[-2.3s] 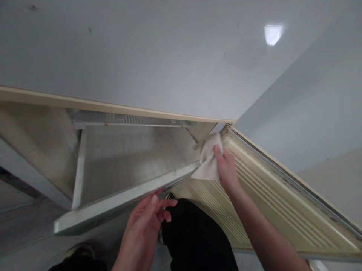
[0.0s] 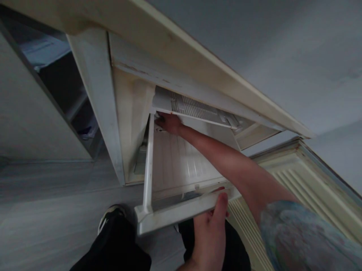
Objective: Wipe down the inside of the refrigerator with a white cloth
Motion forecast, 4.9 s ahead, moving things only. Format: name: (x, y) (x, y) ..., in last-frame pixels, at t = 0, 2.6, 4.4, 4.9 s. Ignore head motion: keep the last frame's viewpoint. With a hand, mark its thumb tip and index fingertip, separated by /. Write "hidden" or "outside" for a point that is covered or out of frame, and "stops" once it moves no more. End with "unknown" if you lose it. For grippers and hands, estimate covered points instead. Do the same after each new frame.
white cloth: (159, 123) (195, 161) (206, 137) (187, 119)
right hand: (155, 122)/(155, 120) (197, 166)/(195, 159) (212, 140)/(209, 141) (190, 115)/(190, 113)

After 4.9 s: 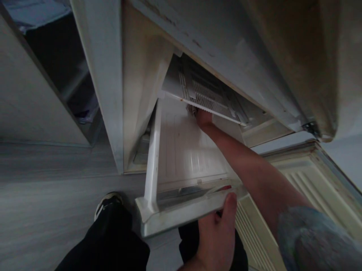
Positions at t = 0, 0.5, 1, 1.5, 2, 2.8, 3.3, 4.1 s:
white cloth: (192, 111) (162, 115) (155, 115) (185, 185) (204, 179) (221, 157) (266, 230) (150, 228)
white plastic fridge drawer: (192, 158) (196, 160) (193, 169) (194, 155) (194, 155) (197, 159) (194, 147) (195, 131)
left hand: (233, 190)/(235, 213) (236, 188)/(237, 212) (232, 190)/(231, 204) (236, 192)/(233, 205) (238, 190)/(230, 192) (237, 187)/(233, 203) (224, 172)/(218, 176) (213, 136)/(218, 131)
right hand: (196, 106)/(195, 105) (160, 114)/(156, 108) (170, 142)/(149, 132) (211, 186)/(209, 199) (216, 185)/(211, 191) (230, 159)/(229, 157) (304, 221)/(287, 226) (151, 228)/(153, 220)

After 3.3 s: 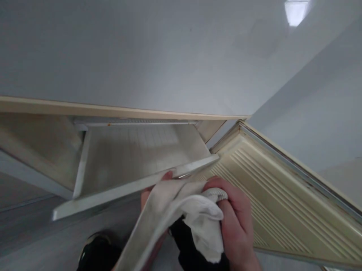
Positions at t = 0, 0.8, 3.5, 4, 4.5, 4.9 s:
white cloth: (184, 215) (125, 256) hidden (107, 233) (116, 176) (121, 172)
white plastic fridge drawer: (139, 162) (150, 146) (142, 144) stops
white plastic fridge drawer: hidden (168, 161) (152, 199) (153, 191) stops
left hand: (170, 175)/(171, 179) (163, 144)/(164, 139) (161, 216)/(162, 217) (161, 215)/(159, 215) (162, 215)/(163, 215) (161, 213)/(161, 213)
right hand: (214, 194)/(203, 204) (125, 256)/(129, 247) unknown

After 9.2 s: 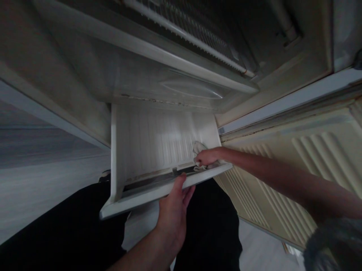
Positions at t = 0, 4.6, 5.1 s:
white cloth: (200, 155) (180, 146) hidden
white plastic fridge drawer: (164, 154) (154, 115) (154, 115)
left hand: (185, 175)/(185, 174) (165, 171)/(165, 167) (164, 170)/(164, 168)
right hand: (202, 164)/(201, 166) (181, 141)/(181, 144) unknown

